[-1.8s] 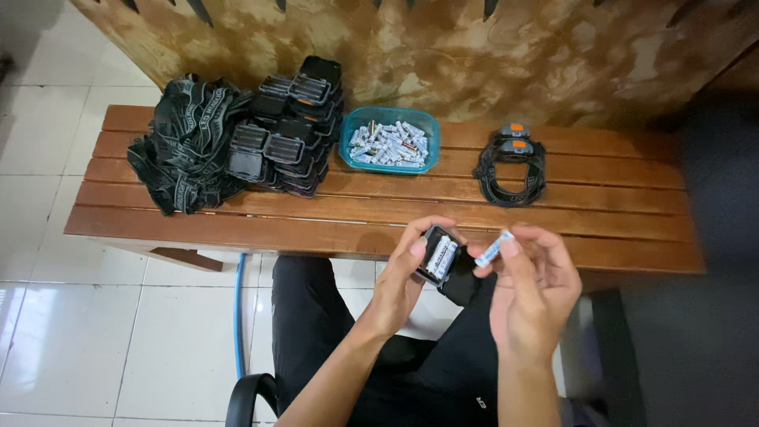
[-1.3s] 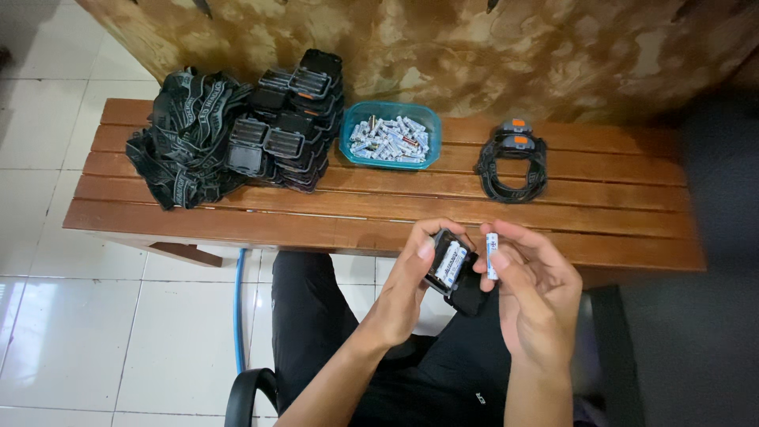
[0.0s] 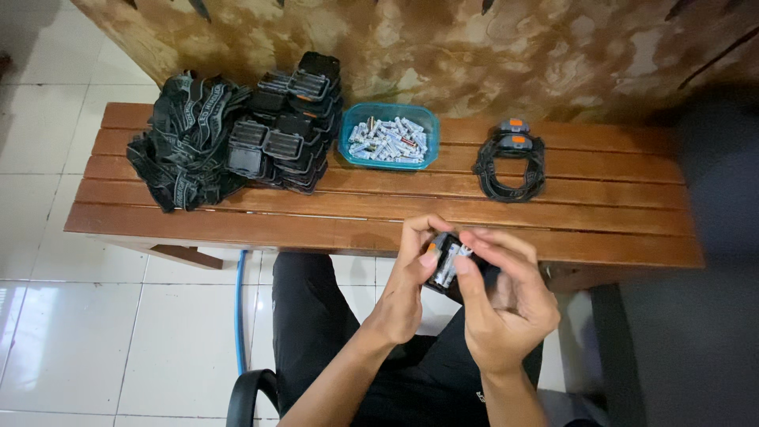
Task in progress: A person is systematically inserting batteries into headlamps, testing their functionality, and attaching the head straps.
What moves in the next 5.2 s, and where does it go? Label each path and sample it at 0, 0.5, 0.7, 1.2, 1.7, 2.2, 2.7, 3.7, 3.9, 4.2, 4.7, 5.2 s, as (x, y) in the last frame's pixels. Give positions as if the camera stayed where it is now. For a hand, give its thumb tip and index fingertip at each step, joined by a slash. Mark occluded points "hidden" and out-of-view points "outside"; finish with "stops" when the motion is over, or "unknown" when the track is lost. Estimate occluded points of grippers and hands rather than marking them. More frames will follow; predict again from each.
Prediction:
black and grey headlamp with orange button: (447, 263) (441, 261) (438, 260) (438, 269) (430, 268) (443, 283) (445, 289) (444, 291) (445, 293) (439, 286) (442, 275) (445, 274)
white and blue AAA battery: (460, 254) (445, 252) (437, 254) (440, 261) (434, 262) (441, 268) (443, 278) (444, 285) (445, 287) (439, 280) (439, 264) (444, 265)
left hand: (430, 255)/(446, 233) (422, 238)/(446, 229) (416, 234)/(443, 230) (411, 248)/(441, 241) (405, 238)/(444, 241) (414, 215)/(478, 242) (411, 222)/(446, 261) (421, 230)/(447, 266) (421, 233)/(448, 272) (417, 232)/(438, 268) (408, 215)/(438, 252) (412, 218)/(443, 251)
right hand: (462, 256)/(476, 247) (448, 243)/(458, 242) (440, 247)/(445, 242) (443, 261)/(452, 256) (442, 266)/(450, 263) (456, 278)/(478, 247) (465, 287)/(458, 261) (466, 288)/(460, 269) (461, 292)/(460, 273) (453, 284)/(453, 273) (453, 277)/(452, 242) (451, 268)/(457, 248)

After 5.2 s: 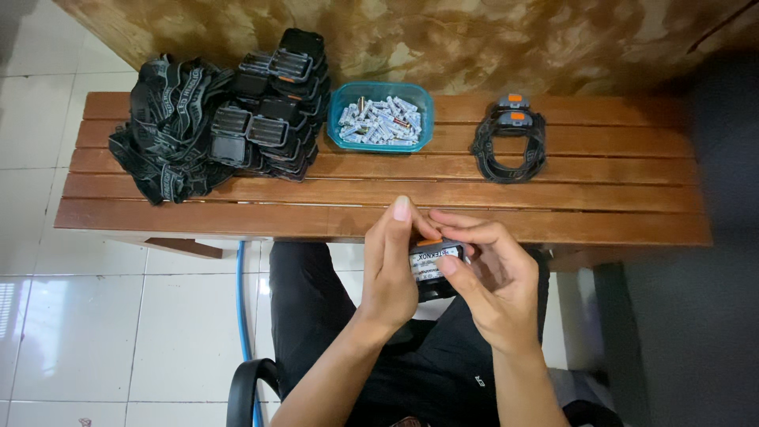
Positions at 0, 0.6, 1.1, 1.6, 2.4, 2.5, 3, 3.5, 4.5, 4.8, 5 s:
black and grey headlamp with orange button: (435, 266) (436, 265) (433, 254) (428, 218) (433, 196) (435, 193) (421, 184) (419, 189) (458, 182) (466, 184) (467, 184)
white and blue AAA battery: (434, 256) (431, 253) (429, 238) (419, 205) (413, 194) (417, 196) (410, 194) hidden hidden hidden hidden
left hand: (398, 207)/(433, 240) (408, 204)/(443, 240) (409, 194)/(440, 229) (400, 182)/(422, 183) (422, 200)/(411, 174) (411, 190)/(408, 177) (411, 193)/(405, 176) (410, 192)/(408, 164) (395, 178)/(403, 174) (396, 179)/(405, 181) (396, 180)/(404, 182)
right hand: (441, 259)/(447, 238) (435, 247)/(442, 232) (434, 238)/(437, 223) (448, 215)/(448, 190) (452, 198)/(460, 174) (454, 186)/(468, 164) (438, 187)/(448, 169) (410, 204)/(420, 180) (444, 186)/(463, 163) (451, 186)/(469, 168) (447, 186)/(468, 167)

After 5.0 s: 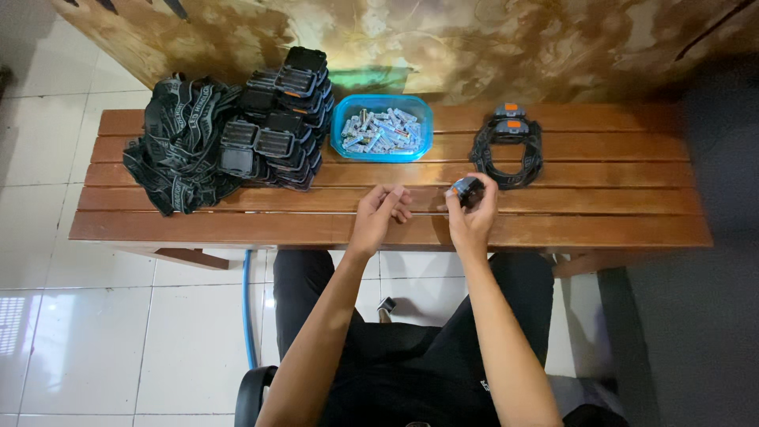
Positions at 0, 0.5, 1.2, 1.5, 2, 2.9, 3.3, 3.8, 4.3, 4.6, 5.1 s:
black and grey headlamp with orange button: (467, 191) (474, 192) (455, 190) (440, 193) (474, 194) (474, 192) (474, 194) (436, 194) (411, 195) stops
left hand: (398, 189)/(406, 190) (398, 189)/(407, 192) (406, 189)/(413, 184) (426, 195)/(430, 180) (424, 205)/(428, 208) (422, 205)/(426, 209) (422, 206)/(426, 210) (421, 200)/(419, 184) (397, 187)/(394, 202) (393, 192)/(396, 199) (395, 199)/(397, 190)
right hand: (448, 194)/(468, 175) (458, 189)/(483, 180) (442, 190)/(465, 170) (437, 194)/(450, 174) (468, 190)/(478, 179) (472, 188)/(492, 176) (465, 191)/(482, 178) (434, 195)/(445, 182) (415, 204)/(419, 184) (415, 208)/(423, 181) (414, 210)/(423, 178)

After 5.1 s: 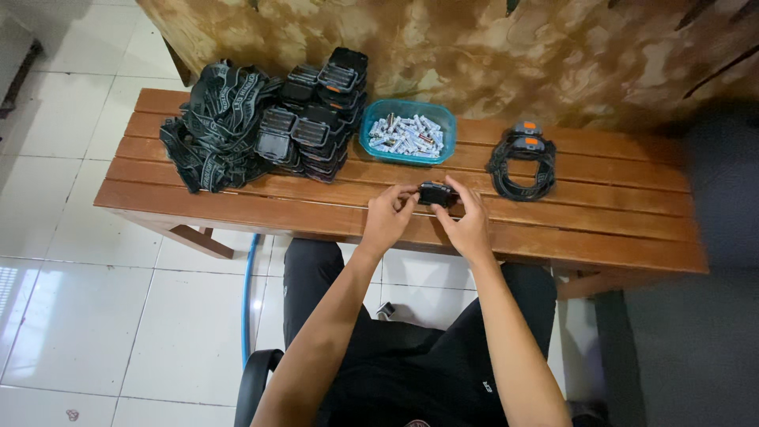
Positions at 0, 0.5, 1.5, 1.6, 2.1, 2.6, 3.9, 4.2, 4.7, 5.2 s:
black and grey elastic head strap: hidden hidden (193, 33) (212, 45) (262, 53) (440, 228) (449, 260) (453, 259) (423, 272) (435, 275)
left hand: (416, 197)/(418, 189) (292, 167)/(294, 167) outside outside (268, 22)/(268, 25) (441, 226)/(452, 201) (419, 278)/(412, 259) (447, 267)/(447, 250) (429, 269)/(430, 250) (428, 276)/(430, 246)
right hand: (433, 209)/(446, 178) (435, 206)/(449, 182) (446, 200)/(451, 188) (447, 200)/(452, 188) (450, 198)/(456, 187) (444, 239)/(450, 210) (494, 236)/(499, 217) (448, 261)/(459, 233) (444, 277)/(454, 243) (465, 266)/(462, 246)

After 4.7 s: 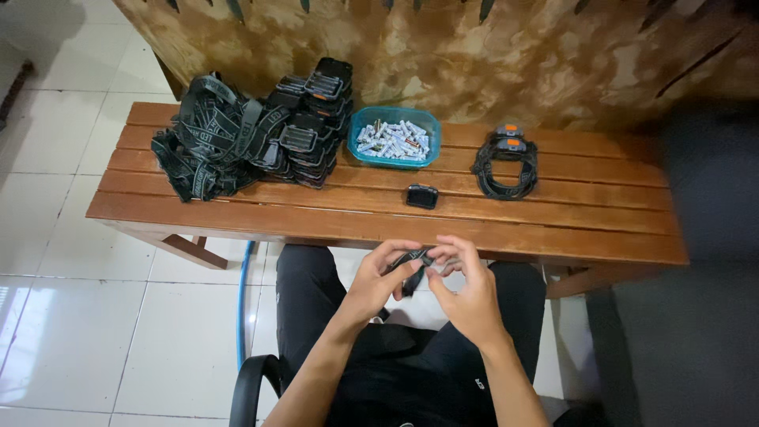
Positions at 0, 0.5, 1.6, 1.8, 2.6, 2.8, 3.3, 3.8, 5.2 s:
black and grey elastic head strap: (412, 267) (424, 271) (429, 215) (426, 216) stops
left hand: (418, 264)/(418, 246) (417, 272)/(418, 243) (412, 186)/(414, 186) (407, 185)/(417, 175) (408, 192)/(414, 170) (412, 201)/(415, 180) (416, 199)/(413, 180) (413, 196)/(411, 182) (406, 188)/(415, 181)
right hand: (432, 272)/(440, 238) (453, 261)/(449, 242) (435, 198)/(441, 184) (431, 203)/(437, 187) (437, 204)/(434, 211) (437, 203)/(433, 204) (434, 206)/(431, 214) (439, 206)/(433, 207) (441, 197)/(436, 198)

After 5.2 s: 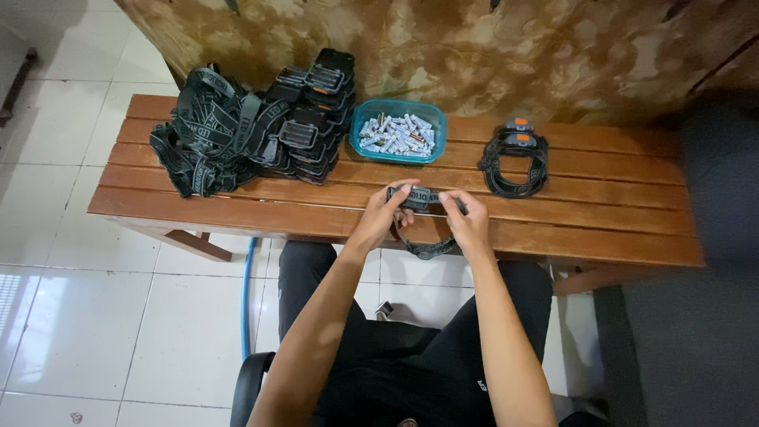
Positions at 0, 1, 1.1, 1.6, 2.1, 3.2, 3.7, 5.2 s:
black and grey headlamp with orange button: (417, 198) (428, 203) (436, 203) (451, 206) (451, 209) (441, 215) (457, 207) (474, 219)
black and grey elastic head strap: (426, 219) (428, 225) (429, 227) (430, 235) (428, 235) (429, 233) (430, 223) (420, 246)
left hand: (408, 187)/(417, 180) (408, 189)/(420, 187) (406, 187)/(421, 188) (419, 203)/(425, 203) (431, 206)/(431, 208) (418, 195)/(421, 196) (417, 202)/(413, 189) (387, 256)/(382, 233)
right hand: (443, 197)/(439, 198) (431, 207)/(436, 191) (437, 205)/(441, 186) (444, 212)/(447, 186) (436, 213)/(439, 190) (433, 200)/(428, 200) (459, 195)/(456, 183) (470, 219)/(484, 201)

